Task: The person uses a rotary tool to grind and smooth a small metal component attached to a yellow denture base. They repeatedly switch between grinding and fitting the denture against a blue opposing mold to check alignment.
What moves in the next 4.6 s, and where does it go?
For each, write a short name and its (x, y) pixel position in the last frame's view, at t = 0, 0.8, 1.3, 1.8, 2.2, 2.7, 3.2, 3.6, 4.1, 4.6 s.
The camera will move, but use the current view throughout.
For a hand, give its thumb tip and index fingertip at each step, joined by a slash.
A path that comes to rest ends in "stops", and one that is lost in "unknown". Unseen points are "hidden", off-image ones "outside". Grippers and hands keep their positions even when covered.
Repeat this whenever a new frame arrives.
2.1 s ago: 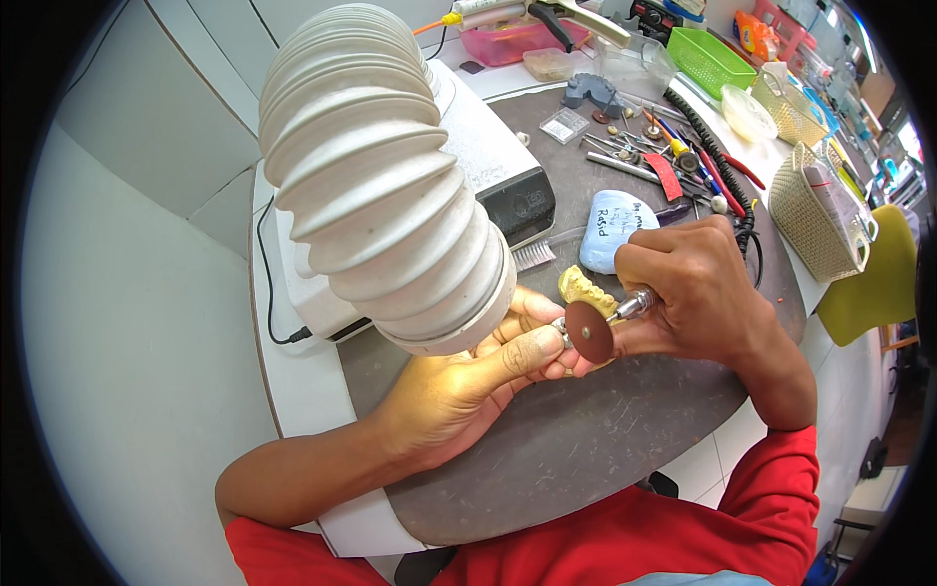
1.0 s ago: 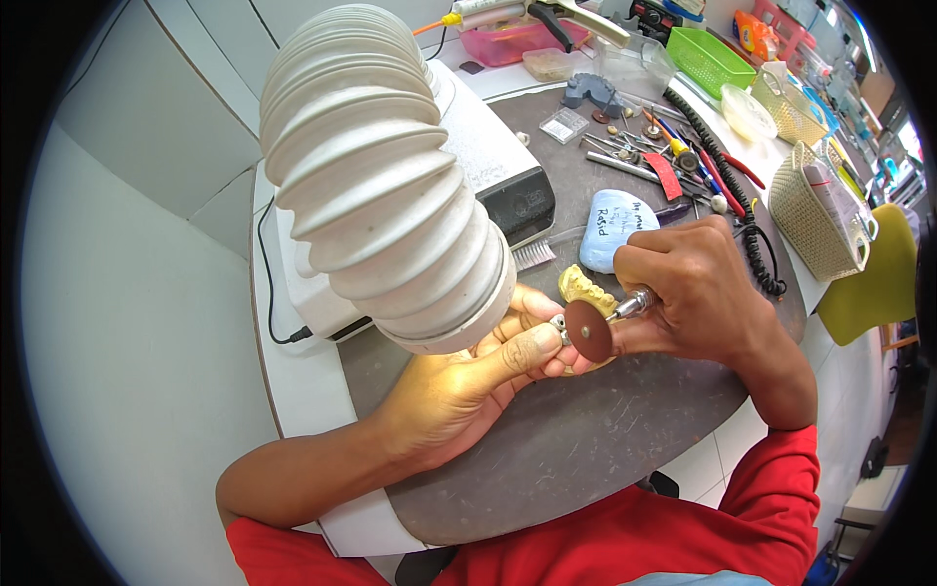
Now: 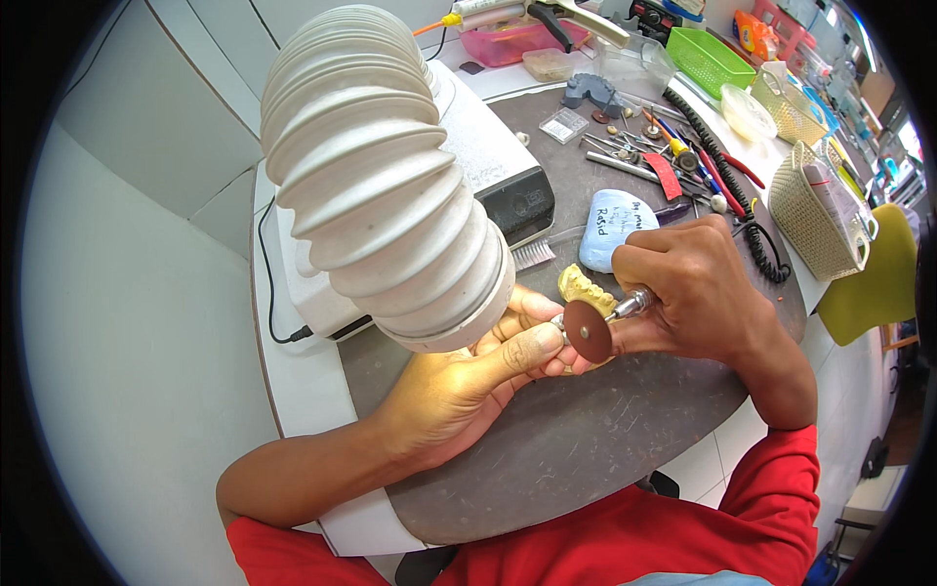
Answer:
rotary handpiece with brown disc: (631, 305) (657, 272) (666, 280) (667, 286) (641, 296) (628, 298) stops
small metal dental crown piece: (561, 325) (537, 310) (540, 315) (543, 317) (552, 325) (553, 323) (556, 327) stops
left hand: (553, 331)/(548, 309) (513, 310)/(525, 287) (508, 316)/(532, 289) (511, 322)/(528, 290) (524, 325)/(531, 302) (531, 313)/(540, 308) (534, 321)/(540, 314) (535, 321)/(543, 312) (539, 323)/(545, 317) (540, 328)/(546, 321)
right hand: (579, 358)/(653, 298) (602, 320)/(670, 271) (604, 325)/(671, 277) (606, 335)/(671, 280) (587, 352)/(651, 286) (573, 351)/(640, 291) (575, 353)/(644, 294) stops

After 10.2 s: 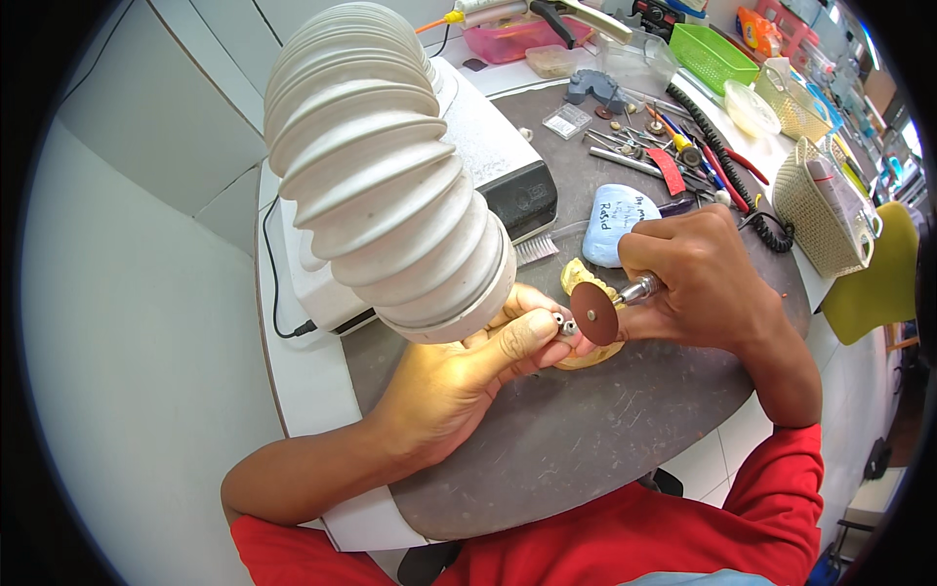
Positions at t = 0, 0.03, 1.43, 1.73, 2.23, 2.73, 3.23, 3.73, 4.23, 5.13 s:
rotary handpiece with brown disc: (638, 289) (636, 289) (633, 278) (632, 280) (631, 280) (632, 281) (657, 265) (672, 239) stops
small metal dental crown piece: (565, 324) (563, 324) (552, 310) (554, 311) (556, 314) (558, 316) (549, 304) (538, 301) (543, 311) (548, 316)
left hand: (544, 323)/(550, 315) (542, 321)/(549, 312) (532, 312)/(536, 303) (529, 315)/(533, 305) (531, 318)/(535, 309) (537, 322)/(540, 307) (528, 302)/(531, 297) (526, 315)/(517, 286) (543, 334)/(529, 284) (531, 329)/(525, 306)
right hand: (588, 343)/(654, 285) (587, 342)/(654, 284) (581, 334)/(654, 283) (578, 335)/(655, 285) (578, 339)/(655, 286) (577, 339)/(654, 286) (588, 333)/(662, 275) (600, 309)/(677, 264) (600, 316)/(678, 268) (608, 305)/(655, 251)

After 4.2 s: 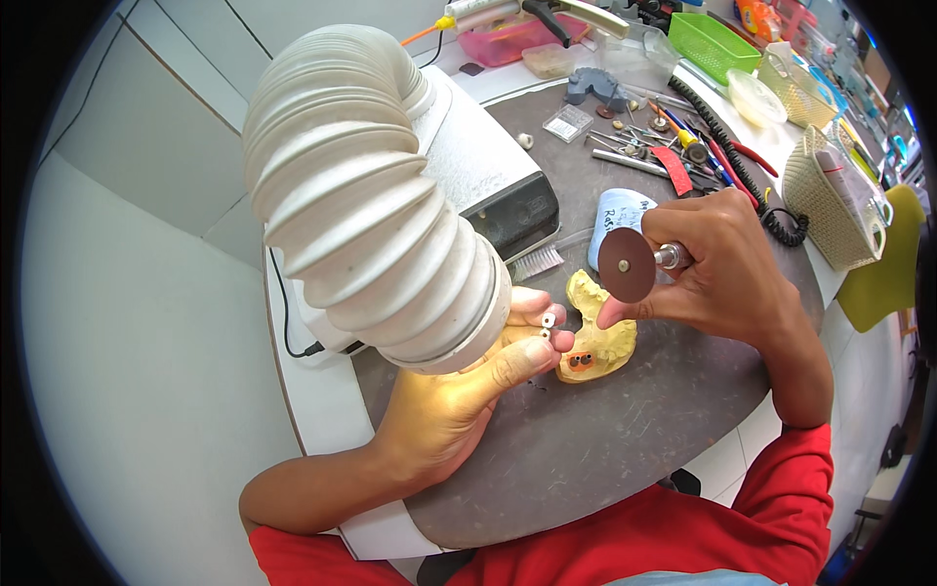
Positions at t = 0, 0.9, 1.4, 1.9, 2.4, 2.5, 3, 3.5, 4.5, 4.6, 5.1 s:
rotary handpiece with brown disc: (669, 256) (675, 252) (714, 247) (732, 186) (699, 200) (694, 199) (727, 234) stops
small metal dental crown piece: (546, 325) (552, 330) (584, 352) (574, 355) (569, 331) (567, 323) (555, 299) (559, 295) (567, 270) (565, 268) hidden
yellow dental model: (603, 334) (603, 334) (603, 334) (603, 334) (596, 316) (585, 314) (573, 318) (562, 326) (559, 306) (555, 305) (546, 311)
blue dental mold: (619, 217) (619, 217) (619, 217) (619, 217) (619, 217) (619, 217) (617, 241) (606, 339) (600, 332) (598, 332) (593, 348)
left hand: (545, 351)/(532, 297) (534, 344)/(529, 320) (562, 366)/(565, 352) (563, 371)/(558, 339) (556, 363)/(556, 325) (555, 360)/(553, 314) (536, 332)/(550, 267) (524, 317)/(551, 264) (566, 360)/(544, 262) (558, 349)/(541, 257) (537, 326)/(531, 261)
right hand: (606, 327)/(685, 273) (614, 314)/(661, 256) (607, 303)/(694, 251) (621, 226)/(700, 217) (691, 206)/(689, 155) (693, 208)/(688, 157) (661, 243)/(597, 194) (599, 381)/(606, 231) (611, 370)/(606, 217) (612, 389)/(607, 210) (606, 368)/(593, 225)

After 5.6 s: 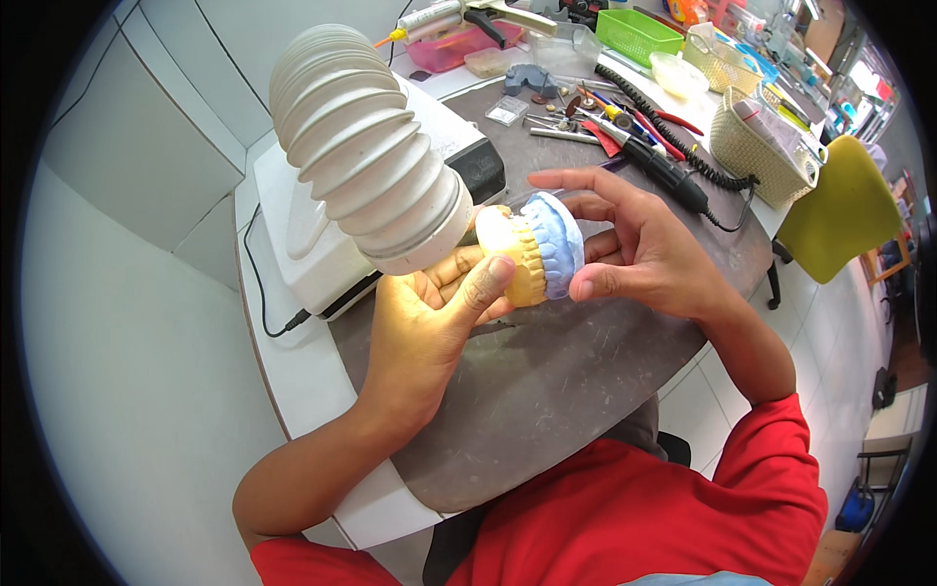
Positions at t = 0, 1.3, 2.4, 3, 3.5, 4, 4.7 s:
small metal dental crown piece: hidden (544, 280) (539, 286) (542, 283) (528, 259) (528, 247) (514, 244)
yellow dental model: (511, 255) (569, 298) (568, 305) (573, 304) (554, 275) (544, 269) (511, 265)
blue dental mold: (555, 245) (560, 239) (556, 243) (556, 241) (540, 223) (550, 226) (544, 236)
left hand: (507, 256)/(490, 221) (576, 334)/(542, 273) (514, 283)/(530, 268) (520, 285)/(531, 272) (534, 295)/(516, 259) (531, 282)/(505, 248) (544, 294)/(498, 232)
right hand: (568, 286)/(541, 183) (562, 294)/(588, 194) (559, 285)/(585, 199) (557, 291)/(584, 195) (559, 267)/(561, 181) (566, 293)/(575, 206) (579, 270)/(566, 209)

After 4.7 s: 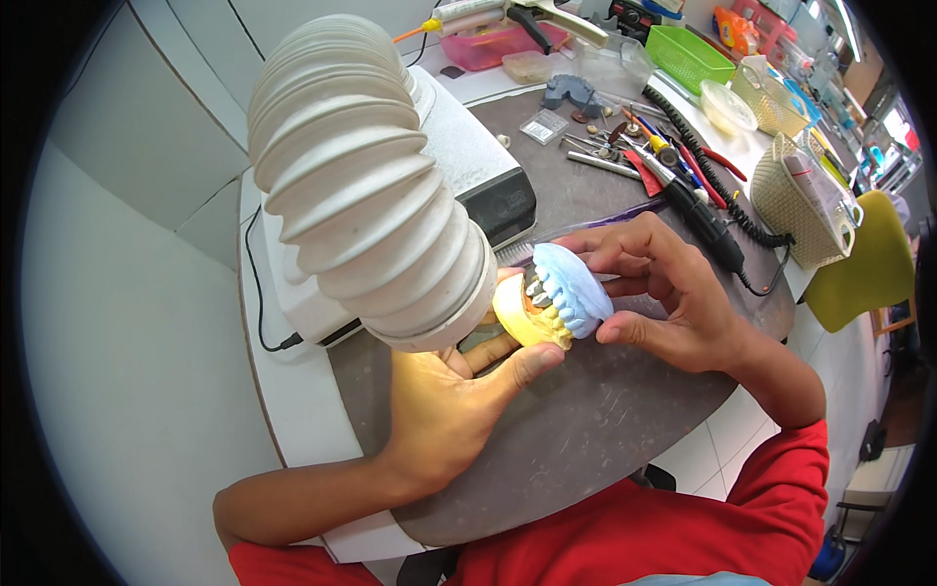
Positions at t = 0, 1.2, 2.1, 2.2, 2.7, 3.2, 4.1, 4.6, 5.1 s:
rotary handpiece with brown disc: (690, 205) (690, 205) (690, 205) (690, 205) (677, 190) (692, 144) (621, 304) stops
small metal dental crown piece: (537, 293) (565, 361) (542, 345) (543, 348) (549, 358) (546, 332) (550, 341) stops
yellow dental model: (530, 315) (585, 384) (576, 325) (573, 325) (577, 294) stops
blue dental mold: (571, 289) (597, 325) (648, 254) (643, 261) (646, 230) stops
left hand: (562, 356)/(521, 273) (585, 419)/(564, 352) (544, 377)/(542, 335) (544, 378)/(542, 336) (536, 375)/(543, 348) (531, 342)/(537, 310) (527, 335)/(529, 317) (525, 339)/(527, 312) (527, 345)/(526, 315)
right hand: (604, 334)/(599, 260) (586, 384)/(614, 293) (646, 284)/(653, 231) (644, 298)/(644, 248) (680, 198)/(690, 178) (698, 177)/(696, 140) (567, 378)/(640, 301) (565, 370)/(640, 303) (566, 370)/(637, 304)

